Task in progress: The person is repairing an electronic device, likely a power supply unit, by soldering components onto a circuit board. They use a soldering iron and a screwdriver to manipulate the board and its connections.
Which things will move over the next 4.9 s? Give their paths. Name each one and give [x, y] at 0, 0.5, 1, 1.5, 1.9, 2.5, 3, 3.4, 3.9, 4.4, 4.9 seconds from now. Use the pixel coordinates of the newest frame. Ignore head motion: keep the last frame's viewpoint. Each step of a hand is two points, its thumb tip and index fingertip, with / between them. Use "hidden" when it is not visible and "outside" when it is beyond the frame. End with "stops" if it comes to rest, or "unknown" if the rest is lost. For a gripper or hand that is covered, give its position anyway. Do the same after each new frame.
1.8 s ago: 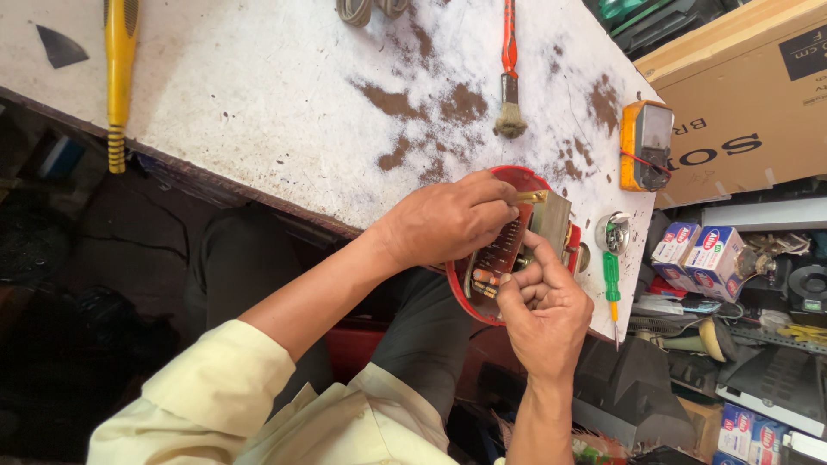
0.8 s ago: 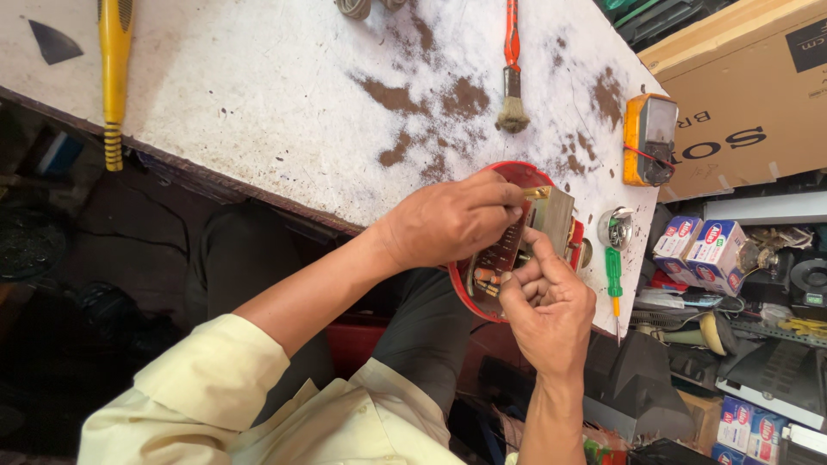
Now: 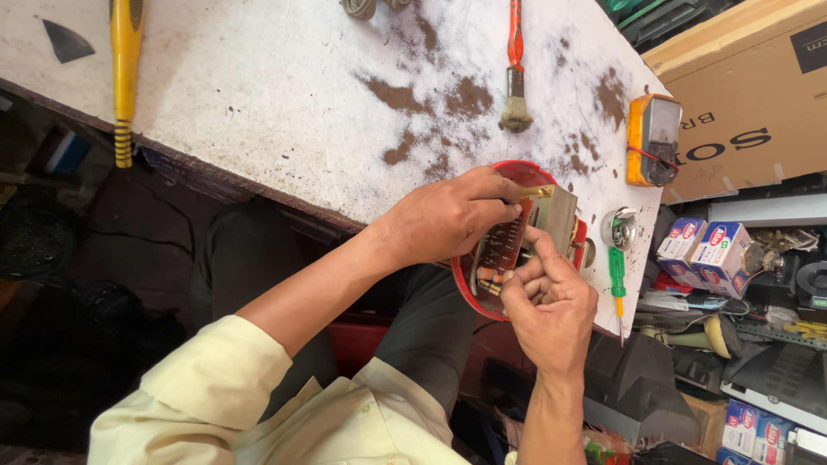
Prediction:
small green and brown circuit board: [503, 243] [500, 243] [496, 242] [492, 238] [499, 234] [510, 215] [523, 217] [504, 223] [480, 221] [483, 208] [466, 214]
left hand: [491, 225]/[511, 217] [490, 222]/[510, 216] [492, 210]/[515, 194] [485, 207]/[489, 203] [493, 203]/[501, 191] [509, 221]/[486, 181] [524, 231]/[517, 182] [520, 248]/[498, 190] [500, 242]/[473, 188] [476, 219]/[477, 173] [463, 214]/[464, 173]
right hand: [510, 277]/[527, 228] [508, 277]/[526, 227] [503, 275]/[520, 226] [502, 275]/[511, 225] [505, 272]/[519, 221] [484, 272]/[511, 247] [495, 281]/[529, 251] [526, 279]/[534, 257] [463, 282]/[471, 259] [439, 284]/[465, 242] [487, 288]/[502, 263]

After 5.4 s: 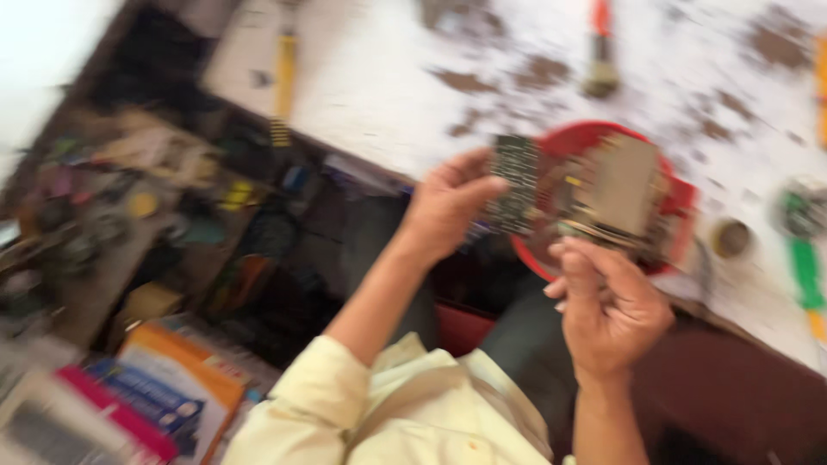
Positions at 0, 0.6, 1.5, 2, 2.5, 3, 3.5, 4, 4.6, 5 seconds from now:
yellow soldering iron: [286, 65] [286, 65] outside outside outside outside outside outside [813, 375] [809, 369]
right hand: [562, 249]/[570, 231] [270, 115]/[262, 91] outside outside outside/[826, 388] outside outside outside outside/[818, 362] outside/[811, 349]

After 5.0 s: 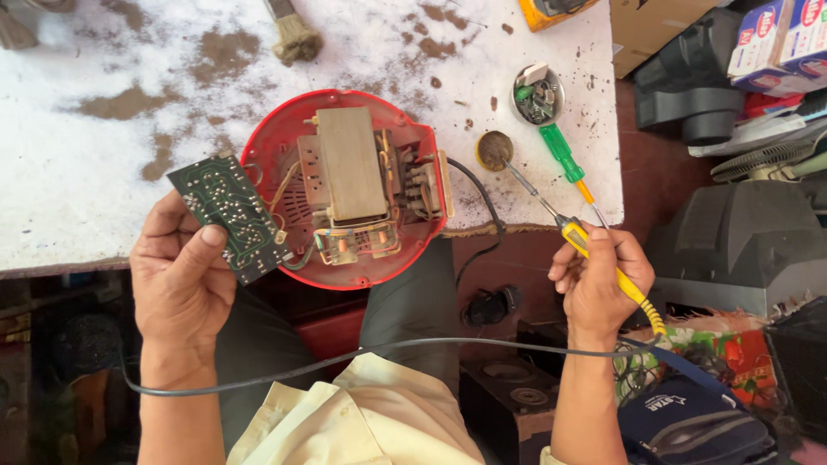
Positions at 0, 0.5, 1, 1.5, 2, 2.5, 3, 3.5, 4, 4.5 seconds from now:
yellow soldering iron: [587, 248] [596, 258] [367, 292] [322, 296] [320, 290] [321, 296] [318, 299] [315, 302] [300, 314] [309, 307]
left hand: [221, 229]/[202, 185] [223, 228]/[207, 182] [212, 241]/[200, 192] [209, 243]/[199, 194] [205, 243]/[196, 194] [204, 243]/[195, 194] [201, 244]/[193, 195] [202, 244]/[193, 195] [208, 245]/[193, 197] [202, 242]/[192, 195]
right hand: [598, 229]/[581, 231] [620, 246]/[603, 258] [415, 267]/[384, 253] [364, 268]/[341, 259] [365, 262]/[339, 256] [364, 266]/[341, 268] [364, 270]/[339, 270] [361, 271]/[334, 276] [348, 282]/[319, 291] [356, 275]/[325, 275]

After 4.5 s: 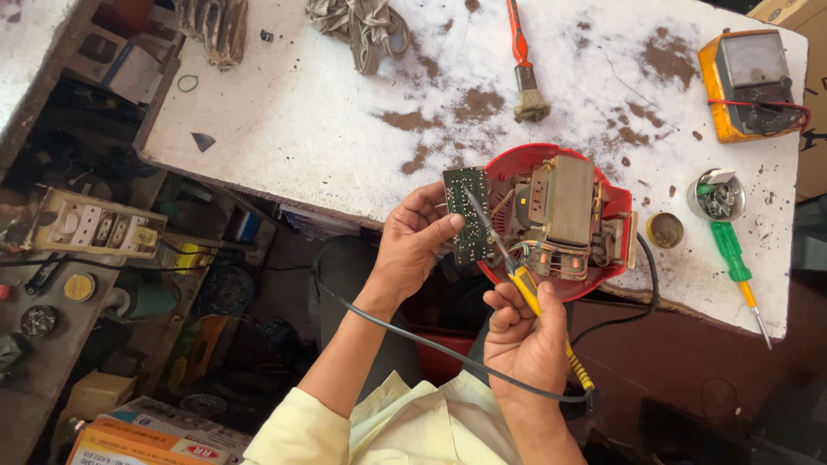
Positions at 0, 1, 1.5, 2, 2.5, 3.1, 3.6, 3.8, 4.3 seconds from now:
small green and brown circuit board: [469, 214] [468, 216] [465, 217] [473, 218] [485, 207] stops
yellow soldering iron: [529, 292] [590, 305] [739, 373] [726, 371] [285, 184] [161, 123] [209, 138] stops
black power cord with plug: [653, 307] [653, 307] [653, 307] [653, 307] [653, 307] [653, 307] [653, 307] [653, 307] [635, 345]
left hand: [457, 219]/[456, 184] [458, 223]/[459, 187] [457, 226]/[456, 190] [450, 228]/[446, 196] [347, 344]/[317, 297] [293, 336]/[276, 314] [350, 331]/[343, 309] [397, 331]/[395, 309] [531, 365]/[534, 351]
right hand: [551, 285]/[520, 278] [624, 309]/[594, 290] [784, 386]/[733, 368] [767, 383]/[730, 347] [263, 218]/[261, 184] [207, 155]/[164, 122] [521, 321]/[517, 320] [565, 321]/[602, 315] [571, 372]/[571, 387]

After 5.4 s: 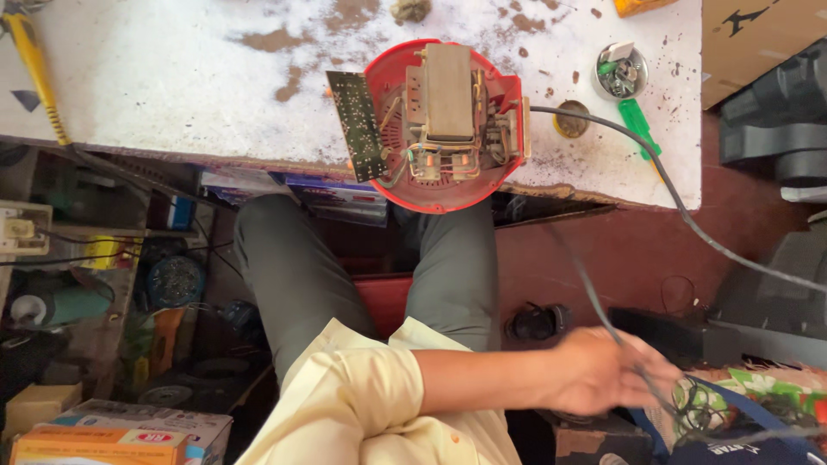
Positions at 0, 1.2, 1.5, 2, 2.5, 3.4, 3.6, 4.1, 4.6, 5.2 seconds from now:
black power cord with plug: [620, 342] [464, 386] [194, 378] [122, 362] [168, 326] [185, 324] [191, 319] [208, 309] [216, 302] [348, 307]
left hand: [646, 348]/[660, 360] [350, 273]/[368, 276] [80, 261]/[108, 265] [53, 276]/[50, 283] [61, 254]/[82, 263] [47, 255]/[41, 256] [41, 241]/[40, 253] [47, 234]/[53, 252] [40, 237]/[31, 247] [51, 248]/[39, 246]
right hand: [727, 359]/[709, 372] [646, 426]/[642, 414] [405, 348]/[398, 331] [237, 318]/[243, 299] [242, 301]/[245, 290] [254, 297]/[256, 284] [255, 300]/[255, 286] [252, 302]/[251, 287] [256, 309]/[259, 293] [306, 295]/[307, 279]

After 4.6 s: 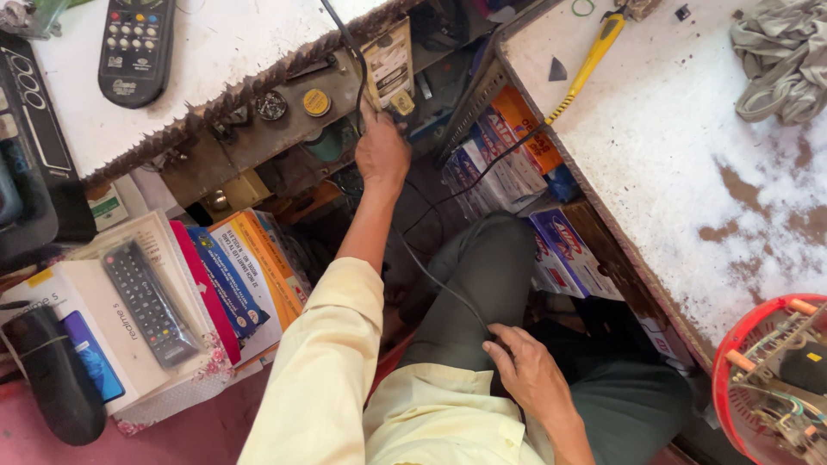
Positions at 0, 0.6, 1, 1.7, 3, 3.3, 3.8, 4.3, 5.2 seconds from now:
black power cord with plug: [446, 288] [522, 399] stops
round red device base with transformer: [784, 385] [784, 385] [784, 385] [784, 385] [784, 385] [784, 385] [784, 385] [825, 419] [825, 422]
left hand: [401, 125]/[388, 124] [388, 129]/[382, 120] [477, 223]/[464, 201] outside outside outside [815, 268]/outside outside outside
right hand: [488, 344]/[492, 328] [537, 383]/[543, 368] outside outside outside outside outside outside outside

